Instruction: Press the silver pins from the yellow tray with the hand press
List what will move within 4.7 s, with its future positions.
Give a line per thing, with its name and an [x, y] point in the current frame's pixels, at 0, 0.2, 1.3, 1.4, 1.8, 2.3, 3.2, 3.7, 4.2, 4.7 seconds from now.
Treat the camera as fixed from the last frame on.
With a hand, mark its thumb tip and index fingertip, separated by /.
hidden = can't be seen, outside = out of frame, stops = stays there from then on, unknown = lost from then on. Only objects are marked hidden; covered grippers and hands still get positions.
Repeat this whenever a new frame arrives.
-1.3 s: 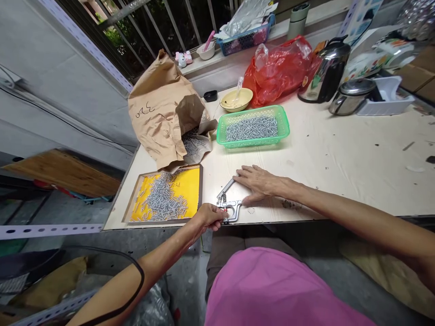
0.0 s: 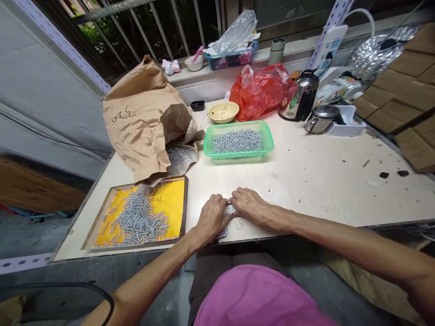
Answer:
silver hand press pliers: [229, 213] [228, 211] [219, 215] [218, 214] [219, 221] [218, 221] [220, 214] [221, 214] [223, 220] [224, 222]
small silver pin: hidden hidden hidden hidden hidden hidden [209, 221] [210, 226] [213, 234] [213, 235]
left hand: [232, 213]/[228, 207] [231, 208]/[227, 208] [245, 232]/[244, 216] [246, 233]/[245, 216] [212, 225]/[215, 219] [152, 217]/[154, 219] [211, 220]/[208, 224] [213, 222]/[207, 231] [219, 232]/[207, 242] [220, 233]/[209, 241]
right hand: [234, 209]/[236, 207] [231, 205]/[235, 207] [209, 227]/[212, 230] [207, 227]/[211, 230] [192, 190]/[193, 191] [227, 185]/[227, 181] [237, 213]/[238, 216] [240, 213]/[240, 216] [234, 194]/[230, 189] [241, 228]/[234, 197]

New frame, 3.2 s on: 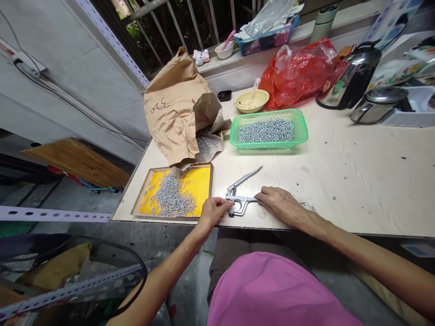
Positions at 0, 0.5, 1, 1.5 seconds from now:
small silver pin: [232, 204] [233, 209] [235, 216] [236, 216]
left hand: [234, 204]/[231, 207] [235, 206]/[229, 213] [241, 215]/[230, 222] [242, 216]/[232, 222]
right hand: [261, 200]/[261, 204] [263, 201]/[263, 203] [258, 182]/[254, 177] [264, 214]/[257, 185]

